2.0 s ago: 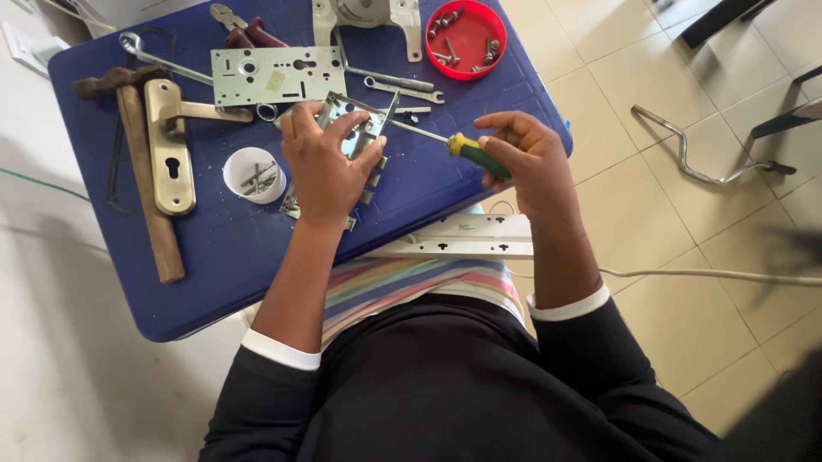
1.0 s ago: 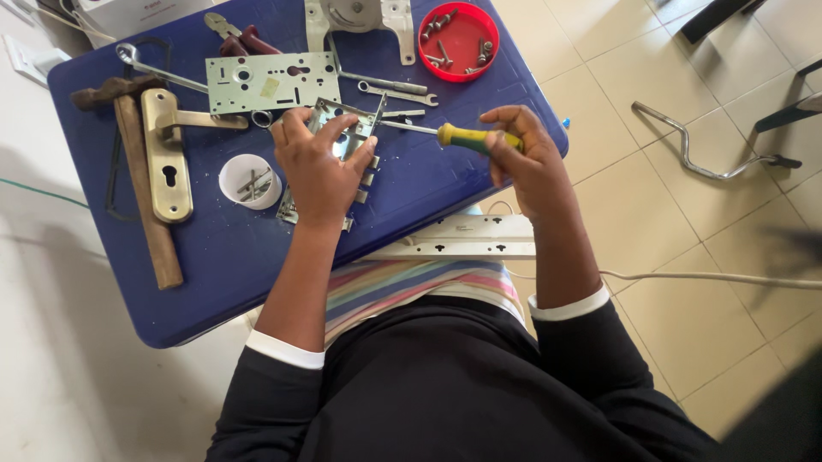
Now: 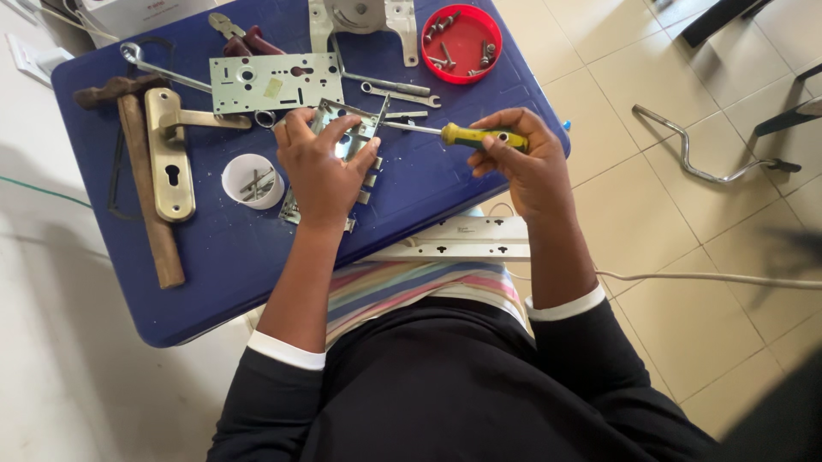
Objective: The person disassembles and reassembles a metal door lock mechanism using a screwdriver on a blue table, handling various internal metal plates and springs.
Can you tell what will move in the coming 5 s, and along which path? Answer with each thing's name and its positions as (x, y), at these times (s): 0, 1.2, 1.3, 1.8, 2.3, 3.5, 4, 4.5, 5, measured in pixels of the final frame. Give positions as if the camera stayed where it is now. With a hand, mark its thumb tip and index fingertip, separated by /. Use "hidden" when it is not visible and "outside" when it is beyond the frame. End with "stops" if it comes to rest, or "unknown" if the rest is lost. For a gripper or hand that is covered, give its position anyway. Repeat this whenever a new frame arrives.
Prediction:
green and yellow screwdriver: (456, 133) (464, 116) (464, 117) (431, 135) (437, 134) hidden (488, 128) (488, 128) (438, 137)
open metal mortise lock case: (337, 162) (332, 167) (332, 168) (333, 170) (327, 176) (342, 160) stops
small white plastic cup of screws: (253, 181) (253, 181) (253, 181) (253, 181) (253, 181) (515, 77) (497, 89) (491, 85) (491, 85)
left hand: (377, 146)/(356, 123) (379, 153)/(359, 127) (380, 152)/(359, 128) (380, 158)/(361, 134) (382, 167)/(358, 140) (517, 97)/(529, 53) (491, 118)/(504, 42) (358, 133)/(333, 63) (376, 230)/(323, 139)
right hand: (488, 138)/(487, 124) (387, 137)/(390, 129) (387, 137)/(390, 132) (407, 140)/(416, 137) (434, 132)/(445, 133) (533, 103)/(536, 103) (516, 92)/(525, 88) (508, 84)/(504, 68) (456, 149)/(438, 121)

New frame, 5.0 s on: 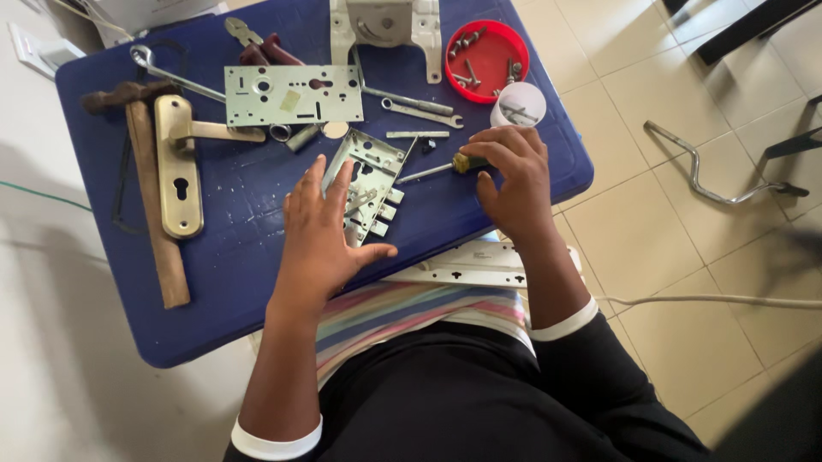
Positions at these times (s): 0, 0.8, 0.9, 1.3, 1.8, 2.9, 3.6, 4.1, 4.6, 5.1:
green and yellow screwdriver: (462, 163) (463, 174) (461, 174) (453, 176) (455, 170) (458, 173) (452, 171) (447, 186) (427, 201) (426, 203)
open metal mortise lock case: (363, 187) (352, 202) (350, 203) (338, 199) (334, 198) (336, 173) (336, 172) (332, 178) (327, 178) (324, 178)
left hand: (393, 255)/(346, 161) (362, 256)/(333, 183) (362, 256)/(332, 186) (357, 241)/(321, 191) (353, 239)/(320, 190) (364, 207)/(328, 164) (362, 231)/(322, 168) (350, 236)/(318, 170) (359, 229)/(338, 213) (357, 229)/(342, 216)
right hand: (482, 178)/(466, 150) (476, 189)/(464, 165) (473, 187)/(461, 165) (463, 190)/(454, 167) (466, 186)/(458, 163) (468, 187)/(461, 164) (465, 186)/(458, 163) (457, 201)/(448, 176) (441, 214)/(427, 192) (437, 217)/(426, 193)

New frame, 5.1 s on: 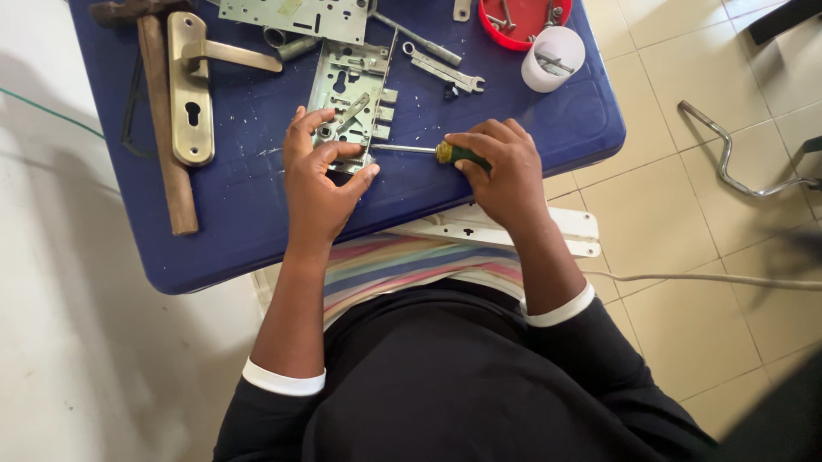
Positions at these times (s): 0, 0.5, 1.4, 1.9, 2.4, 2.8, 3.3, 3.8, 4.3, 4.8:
right hand: (459, 166)/(450, 139) (453, 164)/(448, 140) (440, 156)/(453, 147) (442, 167)/(457, 142) (439, 174)/(451, 156) (446, 174)/(452, 150) (448, 175)/(445, 146) (440, 176)/(449, 151) (460, 175)/(441, 150) (457, 176)/(453, 150)

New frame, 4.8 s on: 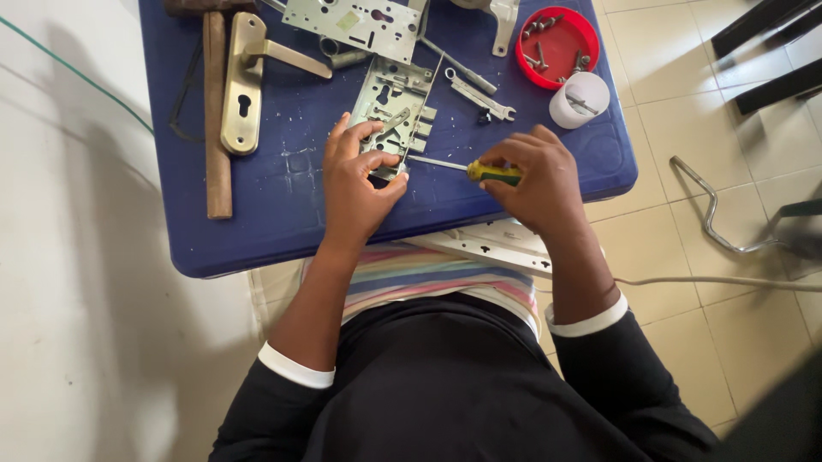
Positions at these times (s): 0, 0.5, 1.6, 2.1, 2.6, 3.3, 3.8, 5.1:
green and yellow screwdriver: (477, 171) (475, 172) (507, 120) (497, 109) (504, 102) (511, 105) (511, 108) (526, 98)
open metal mortise lock case: (388, 118) (387, 116) (396, 105) (376, 114) (381, 111) (392, 98) (396, 91) (422, 104)
left hand: (400, 178)/(396, 167) (401, 177)/(395, 166) (402, 142)/(383, 113) (435, 123)/(423, 85) (433, 111)/(433, 86) (423, 79)/(421, 50) (418, 61)/(415, 35) (455, 91)/(454, 59)
right hand: (488, 187)/(488, 163) (490, 192)/(484, 160) (510, 140)/(518, 115) (501, 128)/(510, 104) (505, 123)/(515, 98) (511, 126)/(521, 102) (511, 129)/(521, 105) (527, 120)/(539, 87)

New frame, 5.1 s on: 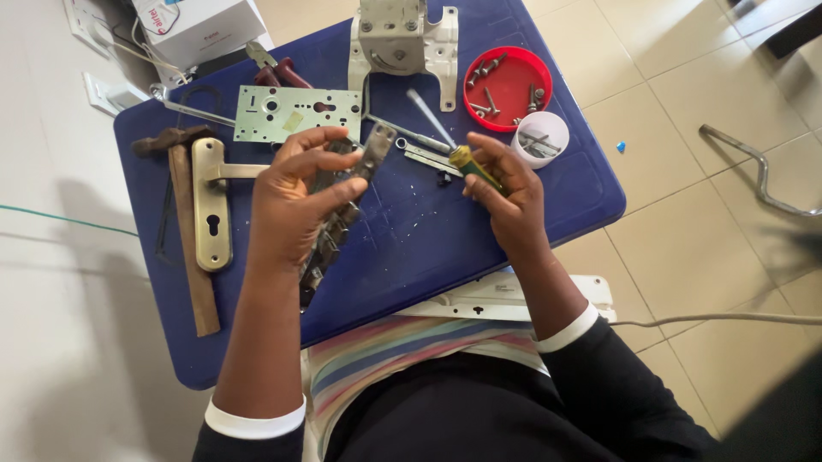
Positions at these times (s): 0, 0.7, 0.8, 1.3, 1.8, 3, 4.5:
green and yellow screwdriver: (462, 158) (448, 183) (447, 184) (447, 185) (448, 186) (484, 184) (484, 164)
open metal mortise lock case: (334, 216) (341, 234) (341, 235) (345, 236) (348, 235) (345, 233) (352, 237)
left hand: (367, 190)/(356, 161) (395, 223)/(393, 200) (395, 223)/(391, 197) (395, 224)/(391, 201) (399, 222)/(400, 203) (399, 223)/(398, 201) (408, 230)/(408, 214)
right hand: (469, 181)/(473, 143) (432, 213)/(431, 187) (431, 215)/(429, 189) (431, 217)/(434, 191) (431, 219)/(433, 192) (468, 218)/(468, 184) (489, 194)/(494, 157)

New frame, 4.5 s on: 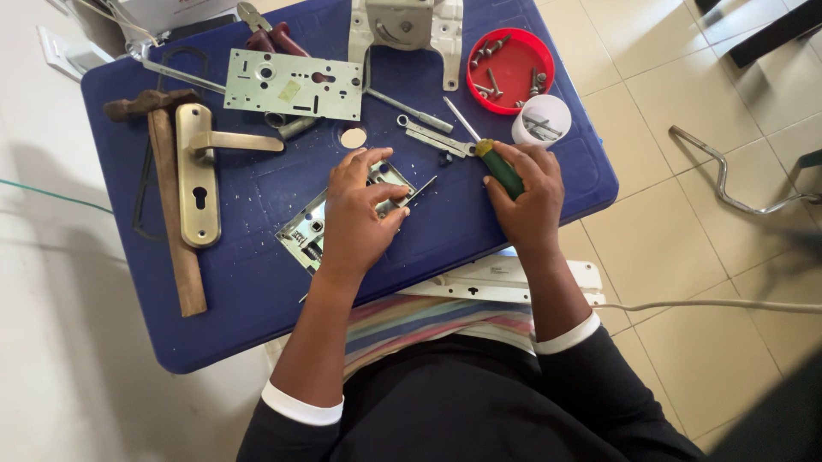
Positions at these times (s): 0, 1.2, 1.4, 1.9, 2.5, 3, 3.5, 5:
green and yellow screwdriver: (485, 150) (485, 151) (485, 152) (484, 153) (485, 155) (485, 153) (482, 154) (413, 201)
open metal mortise lock case: (347, 216) (348, 213) (349, 212) (351, 214) (355, 213) (355, 205) (358, 197) (327, 213)
left hand: (405, 213)/(406, 196) (397, 228)/(374, 172) (385, 254)/(368, 196) (374, 250)/(355, 200) (375, 241)/(350, 199) (373, 231)/(339, 187) (376, 225)/(342, 178) (320, 274)/(289, 221)
right hand: (488, 181)/(496, 143) (489, 181)/(497, 145) (487, 182)/(496, 145) (489, 184)/(496, 149) (489, 184)/(496, 148) (490, 184)/(498, 149) (491, 183)/(496, 151) (431, 225)/(423, 194)

